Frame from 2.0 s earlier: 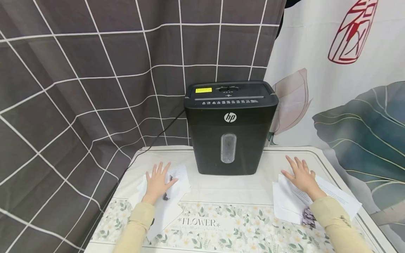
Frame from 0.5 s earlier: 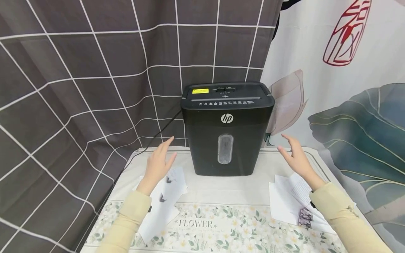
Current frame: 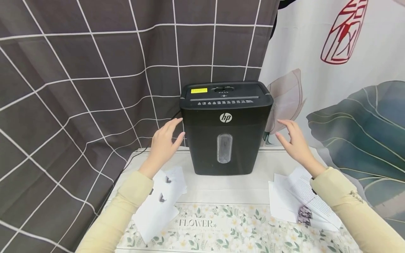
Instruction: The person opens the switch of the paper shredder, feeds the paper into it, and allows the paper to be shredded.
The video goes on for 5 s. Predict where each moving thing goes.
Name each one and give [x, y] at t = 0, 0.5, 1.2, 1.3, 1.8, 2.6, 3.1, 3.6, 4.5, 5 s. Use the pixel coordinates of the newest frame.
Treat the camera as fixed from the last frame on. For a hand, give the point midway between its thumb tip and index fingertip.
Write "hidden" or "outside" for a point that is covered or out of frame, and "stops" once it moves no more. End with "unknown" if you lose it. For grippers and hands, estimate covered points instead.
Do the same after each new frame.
left hand: [184, 125] [190, 109] [210, 79] [213, 77] [220, 62] [226, 79] [222, 85] stops
right hand: [281, 128] [273, 106] [255, 94] [253, 95] stops

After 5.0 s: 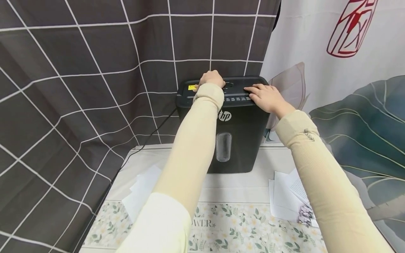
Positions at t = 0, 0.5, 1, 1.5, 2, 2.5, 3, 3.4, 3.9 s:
left hand: [221, 79] [221, 79] [219, 79] [217, 81] [215, 80] [210, 82] [207, 83] [198, 87] [192, 98]

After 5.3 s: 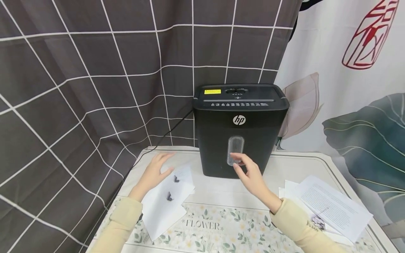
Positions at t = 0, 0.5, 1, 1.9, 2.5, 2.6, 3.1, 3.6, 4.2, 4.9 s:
white paper sheet with dark stain: [160, 213] [160, 213] [160, 213] [160, 213] [167, 209] [167, 208] [164, 207] [167, 207] [185, 200] [206, 186]
left hand: [175, 162] [160, 183] [156, 191] [152, 197] [152, 197] [152, 197] [152, 197] [153, 189] [162, 192] [180, 185]
right hand: [234, 161] [220, 187] [204, 206] [191, 211] [186, 211] [186, 212] [181, 216] [192, 208] [212, 192] [229, 177]

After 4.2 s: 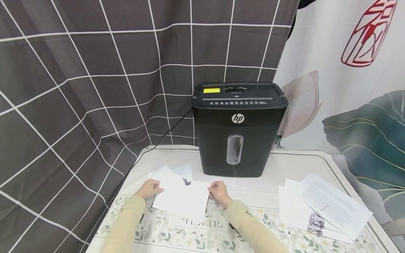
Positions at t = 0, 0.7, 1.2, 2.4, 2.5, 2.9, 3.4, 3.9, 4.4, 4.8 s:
white paper sheet with dark stain: [182, 197] [202, 185] [207, 180] [223, 162] [222, 161] [225, 153] [231, 140] [238, 121] [238, 93] [239, 82]
left hand: [162, 190] [180, 183] [187, 180] [198, 165] [198, 164] [194, 158] [196, 142] [199, 124] [200, 97] [204, 84]
right hand: [212, 190] [229, 175] [232, 180] [251, 164] [252, 161] [259, 155] [268, 144] [277, 125] [279, 99] [280, 87]

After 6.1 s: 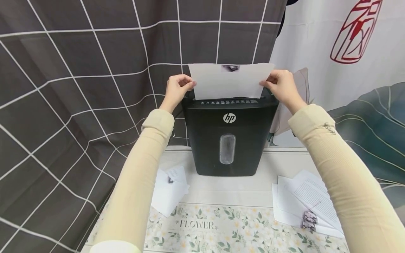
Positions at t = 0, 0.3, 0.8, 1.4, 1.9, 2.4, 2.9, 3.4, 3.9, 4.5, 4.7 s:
white paper sheet with dark stain: [229, 82] [229, 82] [230, 85] [230, 84] [229, 84] [229, 89] [229, 93] [228, 97] hidden hidden hidden
left hand: [197, 82] [197, 85] [200, 90] [200, 89] [198, 89] [201, 91] [205, 88] [208, 90] [207, 91] [198, 88] [194, 91]
right hand: [265, 82] [266, 87] [266, 90] [265, 90] [262, 91] [264, 88] [262, 87] [258, 88] [255, 87] stops

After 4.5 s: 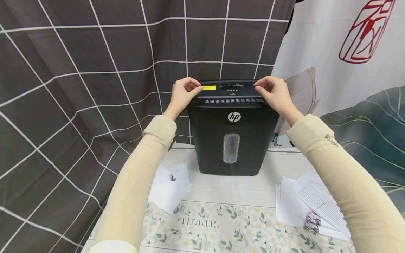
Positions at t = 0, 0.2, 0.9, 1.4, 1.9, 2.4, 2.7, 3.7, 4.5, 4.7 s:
left hand: [204, 86] [199, 89] [177, 103] [160, 129] [157, 153] [160, 165] [160, 171] [158, 178] [154, 182] [152, 183]
right hand: [260, 86] [259, 85] [253, 114] [251, 136] [246, 152] [239, 169] [235, 178] [220, 197] stops

